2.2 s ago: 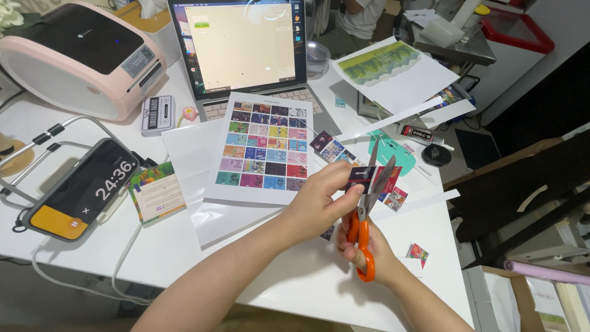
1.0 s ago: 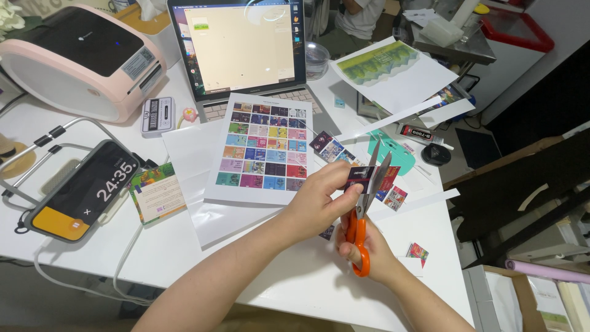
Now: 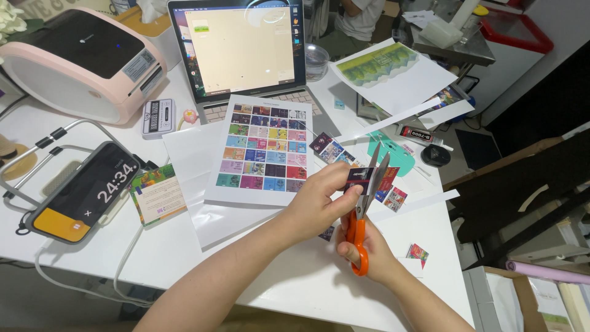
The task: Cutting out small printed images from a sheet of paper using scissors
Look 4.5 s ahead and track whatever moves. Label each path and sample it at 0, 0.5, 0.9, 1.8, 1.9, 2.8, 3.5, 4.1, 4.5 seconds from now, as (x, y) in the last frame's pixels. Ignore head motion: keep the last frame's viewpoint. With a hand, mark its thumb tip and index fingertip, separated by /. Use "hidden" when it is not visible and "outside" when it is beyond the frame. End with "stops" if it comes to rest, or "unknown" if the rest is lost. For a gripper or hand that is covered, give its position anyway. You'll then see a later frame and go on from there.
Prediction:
right hand: (341, 248)/(346, 235) (340, 244)/(347, 234) (336, 241)/(345, 231) (334, 235)/(344, 230) (335, 234)/(346, 230) (349, 251)/(343, 233) (345, 248)/(344, 232) stops

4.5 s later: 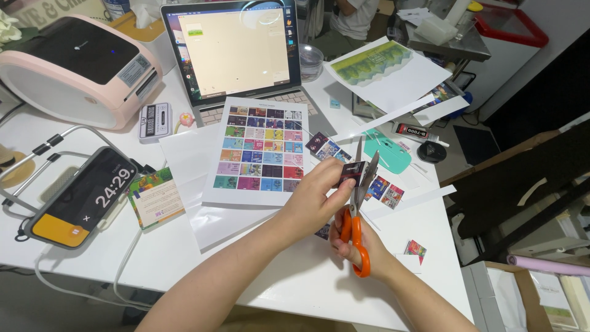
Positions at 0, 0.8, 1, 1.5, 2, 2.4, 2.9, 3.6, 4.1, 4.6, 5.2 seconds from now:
orange-handled scissors: (355, 207) (353, 206) (353, 206) (353, 206) (353, 207) (353, 206) (352, 206) (352, 204) (352, 201) (389, 187) (398, 194)
dark purple picture cutout: (352, 172) (351, 171) (351, 171) (351, 170) (351, 171) (351, 171) (351, 171) (351, 170) (348, 166) (336, 156) (332, 223)
left hand: (350, 180)/(339, 192) (349, 180)/(338, 192) (349, 180)/(339, 192) (348, 180)/(336, 191) (349, 180)/(336, 193) (349, 181)/(333, 193) (349, 181)/(339, 194) (349, 180)/(340, 193) (345, 178)/(348, 180) (337, 168)/(326, 172) (323, 220)/(340, 209)
right hand: (337, 247)/(340, 230) (336, 246)/(340, 230) (336, 245)/(341, 231) (336, 245)/(341, 231) (335, 245)/(339, 230) (334, 244)/(340, 230) (333, 242)/(341, 231) (331, 240)/(342, 230) (326, 233)/(336, 224) (366, 224)/(382, 201) (417, 220)/(412, 196)

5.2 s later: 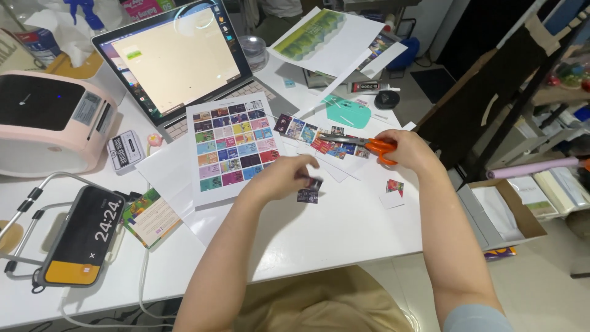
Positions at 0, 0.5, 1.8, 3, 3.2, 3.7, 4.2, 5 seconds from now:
dark purple picture cutout: (313, 184) (310, 195) (317, 190) (348, 183) (348, 188) (348, 194) (354, 196) (359, 209)
dark cutout with white lettering: (307, 196) (305, 201) (314, 193) (344, 187) (347, 193) (347, 197) (353, 200) hidden
small stack of red and green cutouts: (395, 188) (395, 188) (393, 195) (375, 183) (362, 188) (352, 196) (355, 198) (356, 212)
left hand: (304, 185)/(316, 171) (301, 193)/(306, 185) (313, 202)/(316, 188) (347, 196)/(350, 172) (349, 200)/(351, 172) (348, 202)/(353, 174) (346, 207)/(350, 192) (360, 222)/(362, 206)
right hand: (386, 161)/(377, 142) (388, 156)/(388, 140) (396, 212)/(394, 193) (371, 192)/(369, 166) (360, 201)/(357, 173) (347, 209)/(342, 190) (360, 206)/(355, 189) (356, 221)/(338, 201)

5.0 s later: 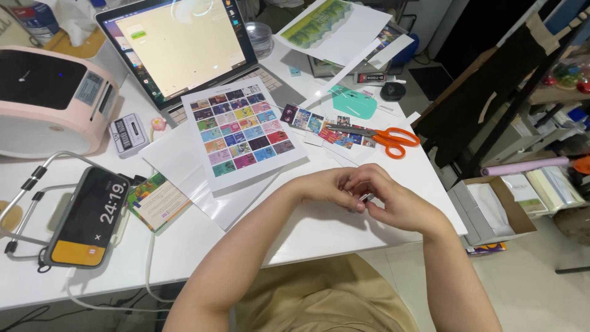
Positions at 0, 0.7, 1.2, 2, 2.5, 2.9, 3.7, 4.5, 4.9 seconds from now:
orange-handled scissors: (373, 134) (373, 134) (373, 134) (375, 131) (381, 123) (392, 94) (385, 93) (388, 97) (383, 100)
dark purple picture cutout: (364, 197) (366, 164) (318, 184) stops
red picture cutout: (329, 135) (329, 135) (329, 135) (329, 135) (329, 135) (348, 129) (366, 117) (370, 123) (368, 122)
small stack of red and green cutouts: (365, 198) (356, 170) hidden hidden hidden hidden hidden hidden hidden
blue picture cutout: hidden hidden hidden hidden hidden (356, 143) (356, 143) (356, 146) (364, 124)
left hand: (369, 207)/(370, 192) (355, 155)/(359, 138) (283, 104)/(278, 101) (305, 137)/(303, 125) (335, 142)/(325, 134) (347, 128)/(348, 120) (368, 121)/(363, 103) (357, 152)/(345, 135) (372, 134)/(361, 112)
right hand: (366, 206)/(349, 186) (356, 176)/(353, 152) (307, 203)/(307, 165) (400, 149)/(386, 129) (401, 137)/(391, 122) (396, 121)/(396, 98) (379, 122)/(382, 102) (378, 124)/(386, 108) (372, 127)/(378, 113)

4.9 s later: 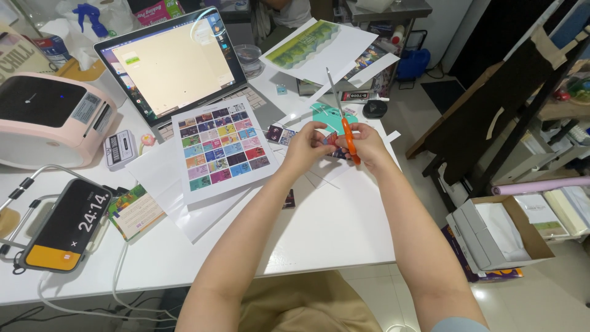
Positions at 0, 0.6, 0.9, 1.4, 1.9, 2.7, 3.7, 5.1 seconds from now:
orange-handled scissors: (343, 118) (332, 123) (336, 125) (340, 121) (339, 122) (364, 111) (370, 101) (340, 116)
red picture cutout: (333, 139) (322, 142) (309, 162) (288, 195) stops
long strip of printed pictures: (314, 142) (316, 142) (313, 144) (314, 143) (313, 144) (315, 143) (308, 116) (264, 165)
left hand: (336, 151)/(327, 129) (332, 153)/(329, 128) (332, 150)/(329, 122) (283, 192)/(290, 186) (293, 193)/(281, 182) (289, 147)/(279, 143) (269, 117)/(259, 110) (289, 154)/(282, 155)
right hand: (335, 144)/(344, 131) (325, 145)/(328, 136) (320, 149)/(324, 138) (324, 147)/(333, 133) (324, 150)/(330, 133) (355, 142)/(369, 121) (352, 124)/(374, 104) (312, 139)/(329, 126)

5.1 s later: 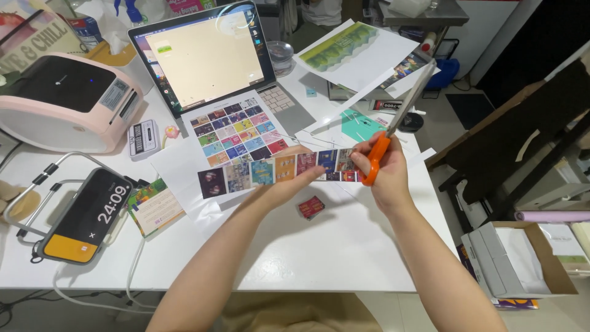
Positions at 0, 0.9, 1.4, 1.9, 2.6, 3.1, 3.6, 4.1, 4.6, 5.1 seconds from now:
orange-handled scissors: (388, 135) (321, 179) (322, 175) stops
long strip of printed pictures: (285, 168) (251, 158) (262, 166) (262, 165) (264, 165) (265, 164) hidden hidden hidden hidden
left hand: (325, 169)/(316, 167) (257, 130)/(270, 130) (256, 164)/(284, 153) (266, 163)/(292, 151) stops
right hand: (350, 153)/(370, 142) (316, 227)/(310, 197) (315, 220)/(308, 193) (316, 218)/(309, 192) (317, 218)/(311, 194) (313, 217)/(310, 195) (311, 216)/(310, 195) (308, 214)/(309, 196) stops

